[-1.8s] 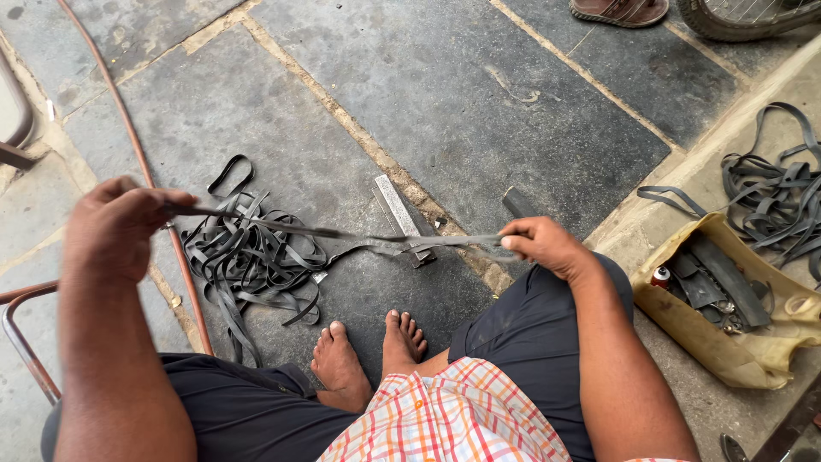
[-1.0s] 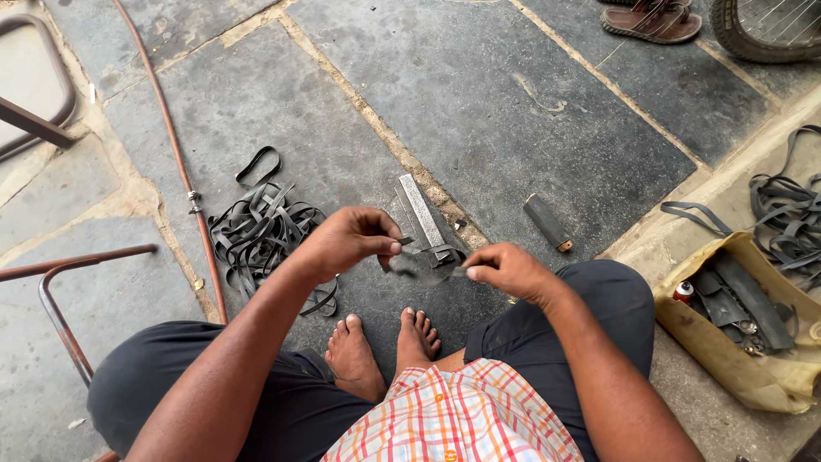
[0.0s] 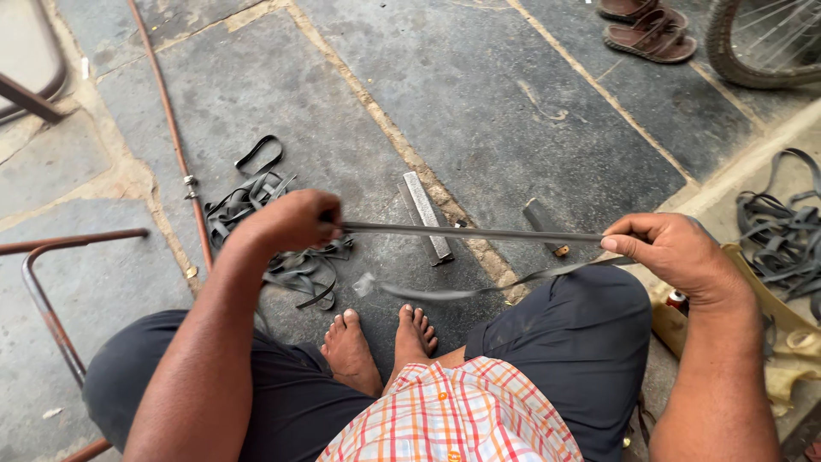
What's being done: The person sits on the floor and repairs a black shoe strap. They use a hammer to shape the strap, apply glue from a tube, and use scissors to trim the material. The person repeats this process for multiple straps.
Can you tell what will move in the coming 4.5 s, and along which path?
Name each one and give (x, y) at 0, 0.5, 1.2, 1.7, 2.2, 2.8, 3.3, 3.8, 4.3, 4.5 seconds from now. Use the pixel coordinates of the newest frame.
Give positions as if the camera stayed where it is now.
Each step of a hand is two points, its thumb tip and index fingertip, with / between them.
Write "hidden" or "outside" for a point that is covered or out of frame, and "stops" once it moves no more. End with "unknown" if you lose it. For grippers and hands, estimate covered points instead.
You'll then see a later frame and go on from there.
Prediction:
long black rubber strap: (472, 234) (449, 263) (466, 240) (469, 236) (478, 235) (461, 233) (501, 259) (464, 261) stops
left hand: (332, 236)/(332, 232) (418, 261)/(412, 263) (376, 243)/(369, 241) (327, 227)/(322, 222) (289, 216)/(287, 213) (267, 226)/(269, 220) (440, 249)/(438, 253) (455, 260)/(459, 256) stops
right hand: (605, 244)/(602, 246) (470, 263)/(473, 261) (560, 251)/(561, 249) (621, 258)/(621, 260) (681, 266)/(679, 269) (663, 240)/(665, 232) (528, 223)/(523, 221) (476, 256)/(473, 237) (471, 258)/(473, 233) (477, 251)/(476, 236)

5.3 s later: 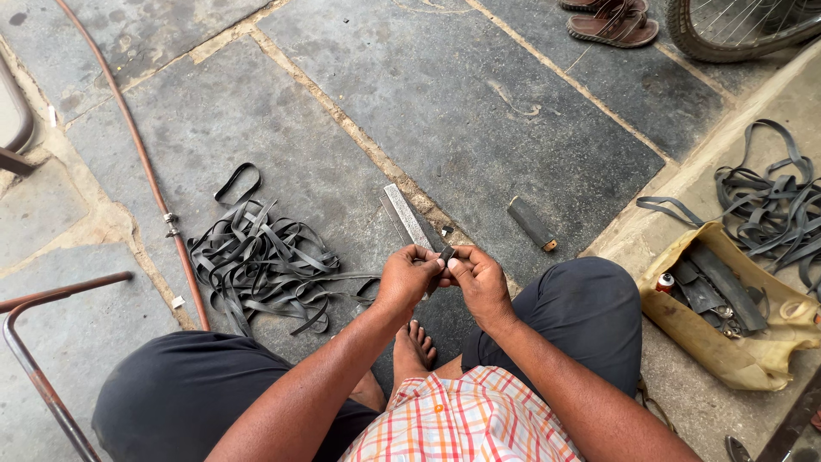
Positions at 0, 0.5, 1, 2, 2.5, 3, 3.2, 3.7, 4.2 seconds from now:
long black rubber strap: (446, 258) (433, 266) (460, 258) (442, 252) (445, 256) (439, 251) (439, 244) (450, 245) (454, 243)
wooden block wrapped in dark sandpaper: (531, 223) (531, 223) (531, 223) (531, 223) (523, 212) (511, 193) (504, 178) (495, 225) (486, 264)
left hand: (439, 261)/(435, 260) (430, 237)/(431, 233) (454, 262)/(467, 273) (437, 255)/(446, 265) (440, 261)/(446, 271) (435, 253)/(440, 260) (437, 248)/(441, 241) (448, 249)/(460, 231) (450, 249)/(455, 240)
right hand: (452, 260)/(446, 255) (438, 278)/(436, 273) (471, 254)/(468, 261) (526, 199)/(528, 198) (517, 229)/(533, 213) (506, 196)/(506, 194) (512, 176)/(495, 164) (507, 215)/(478, 207) (482, 255)/(510, 214)

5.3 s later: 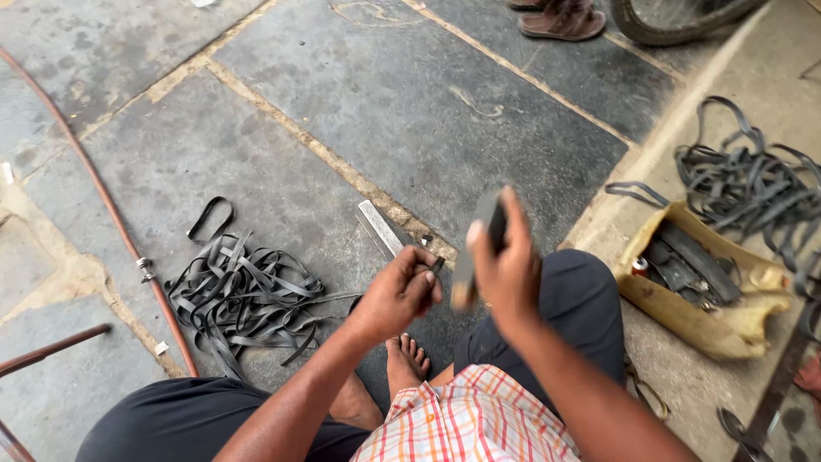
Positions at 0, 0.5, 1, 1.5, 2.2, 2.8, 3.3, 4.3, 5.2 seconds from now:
long black rubber strap: (435, 267) (432, 267) (427, 265) (424, 272) (445, 280) (435, 273) (424, 263) (429, 276) (438, 285)
wooden block wrapped in dark sandpaper: (478, 250) (467, 280) (451, 304) (446, 310) (491, 234) (474, 271) (486, 249) (476, 266) (484, 239)
left hand: (430, 276)/(435, 269) (428, 274)/(434, 266) (425, 273)/(435, 262) (430, 278)/(439, 267) (443, 287)/(449, 282) (429, 281)/(438, 272) (421, 273)/(432, 247) (426, 277)/(428, 279) (440, 291)/(445, 284)
right hand: (473, 233)/(507, 197) (459, 260)/(492, 215) (450, 277)/(476, 226) (445, 283)/(471, 233) (484, 217)/(517, 187) (467, 251)/(499, 211) (491, 230)/(501, 202) (457, 258)/(478, 213) (474, 222)/(499, 195)

